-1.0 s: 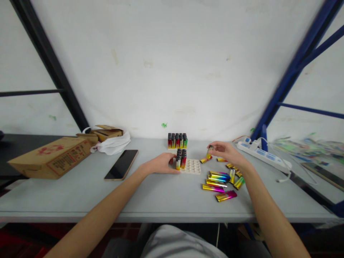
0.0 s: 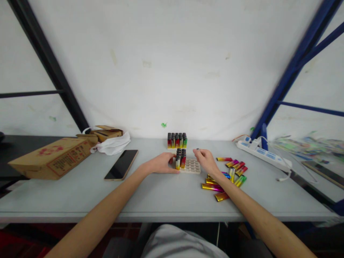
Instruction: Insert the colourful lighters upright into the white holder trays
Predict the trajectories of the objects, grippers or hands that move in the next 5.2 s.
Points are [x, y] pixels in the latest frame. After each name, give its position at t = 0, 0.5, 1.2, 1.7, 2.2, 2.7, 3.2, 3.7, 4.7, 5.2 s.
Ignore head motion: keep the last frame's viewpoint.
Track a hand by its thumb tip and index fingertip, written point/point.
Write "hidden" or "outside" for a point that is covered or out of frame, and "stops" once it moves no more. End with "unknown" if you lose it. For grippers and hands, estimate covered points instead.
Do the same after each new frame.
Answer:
silver and gold lighter: [197, 150] [197, 150] [197, 151] [193, 150] [185, 164] [183, 165] stops
red and gold lighter: [207, 158] [207, 158] [207, 158] [207, 158] [207, 158] [207, 158] [205, 159] [205, 155] [198, 147] [203, 147]
right hand: [193, 149]/[200, 159] [194, 151]/[200, 159] [194, 153]/[200, 159] [191, 151]/[195, 158] [185, 161]/[190, 166] [182, 166]/[186, 167] [207, 154]/[206, 155] [207, 156]/[206, 157] [198, 137]/[199, 150] [202, 142]/[204, 151]

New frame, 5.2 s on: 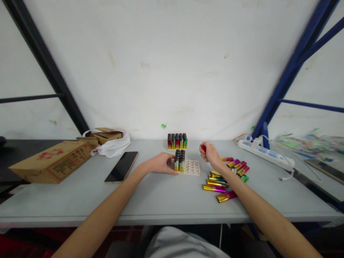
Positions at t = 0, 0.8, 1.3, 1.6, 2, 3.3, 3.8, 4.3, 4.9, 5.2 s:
white holder tray: [188, 168] [186, 168] [186, 166] [186, 167] [186, 167] [183, 162] stops
red and gold lighter: [203, 148] [199, 151] [193, 146] [190, 153] [186, 154] [183, 151] stops
red and gold lighter: [227, 159] [227, 159] [227, 159] [227, 159] [227, 159] [207, 139] [204, 145] [201, 147] [198, 150] [198, 151]
left hand: [178, 174]/[176, 165] [180, 174]/[181, 158] [179, 172]/[181, 156] [180, 172]/[182, 156] [180, 171]/[181, 156] [178, 168]/[177, 154] stops
right hand: [202, 142]/[204, 151] [198, 147]/[202, 157] [192, 147]/[190, 151] [190, 151]/[189, 149] [186, 156]/[185, 153] [204, 143]/[205, 139] [203, 141]/[200, 144] unknown

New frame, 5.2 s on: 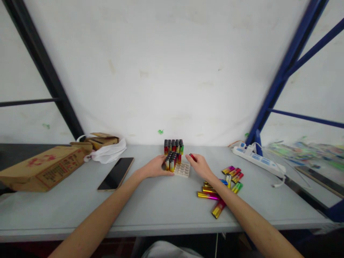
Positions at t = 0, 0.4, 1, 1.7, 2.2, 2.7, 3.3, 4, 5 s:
red and gold lighter: [193, 158] [194, 158] [194, 158] [183, 160] [179, 161] stops
magenta and gold lighter: [228, 170] [228, 170] [228, 170] [228, 170] [229, 169] [230, 168] [199, 151] hidden [191, 160]
right hand: [186, 155]/[193, 163] [187, 156]/[194, 164] [187, 156]/[192, 162] [182, 162]/[183, 165] [194, 160]/[193, 162] [230, 170]/[225, 168] [199, 153]/[197, 150] unknown

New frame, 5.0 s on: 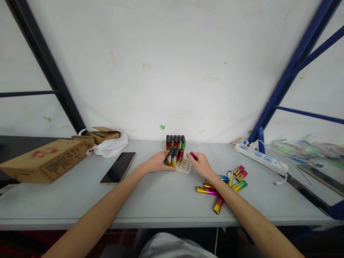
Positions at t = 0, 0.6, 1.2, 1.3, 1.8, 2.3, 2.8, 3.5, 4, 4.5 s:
magenta and gold lighter: [193, 156] [192, 150] [182, 158] stops
red and gold lighter: [239, 171] [239, 171] [239, 171] [239, 171] [239, 171] [239, 171] [233, 169] [227, 167] [227, 158] [209, 146]
magenta and gold lighter: [207, 191] [207, 191] [207, 191] [207, 191] [207, 191] [200, 182] [196, 179] stops
green and gold lighter: [240, 186] [240, 186] [240, 186] [240, 186] [241, 184] [242, 183] [235, 179] [224, 172] stops
red and gold lighter: [242, 176] [242, 176] [242, 176] [242, 176] [242, 176] [242, 176] [237, 173] [231, 170] stops
silver and gold lighter: [231, 178] [231, 178] [231, 178] [231, 178] [230, 175] [230, 169] [221, 160] stops
right hand: [187, 154]/[193, 162] [189, 151]/[189, 156] [181, 159]/[182, 159] [180, 159]/[182, 159] [209, 181]/[202, 165] [207, 181]/[201, 172] [231, 172]/[227, 160] [227, 158]/[226, 155] [220, 158]/[223, 150] [206, 141]/[205, 142]

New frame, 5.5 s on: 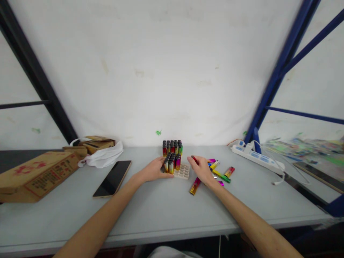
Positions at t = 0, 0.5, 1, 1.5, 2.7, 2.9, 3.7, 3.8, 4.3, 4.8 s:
red and gold lighter: [195, 160] [193, 156] [182, 166] [178, 164] [177, 165] [177, 165] [177, 165] [177, 165] [177, 165] hidden
magenta and gold lighter: [211, 161] [211, 161] [211, 161] [211, 161] [194, 160] [192, 159] [196, 160] [196, 160] [194, 156] [180, 167]
right hand: [187, 157]/[194, 166] [188, 155]/[189, 162] [180, 165]/[184, 171] [176, 169]/[181, 171] unknown

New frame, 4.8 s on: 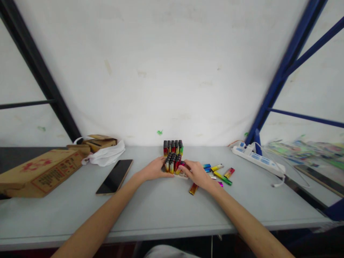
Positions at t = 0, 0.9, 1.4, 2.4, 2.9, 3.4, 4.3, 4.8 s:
blue and gold lighter: [206, 166] [206, 166] [204, 166] [197, 158] [197, 161] [197, 161] [196, 161] [188, 163]
right hand: [180, 166]/[183, 171] [175, 172]/[181, 172] [205, 168]/[202, 166] [191, 155]/[192, 161] [191, 159]/[196, 166] [190, 157]/[196, 166] [190, 158]/[193, 165] [187, 159]/[190, 165]

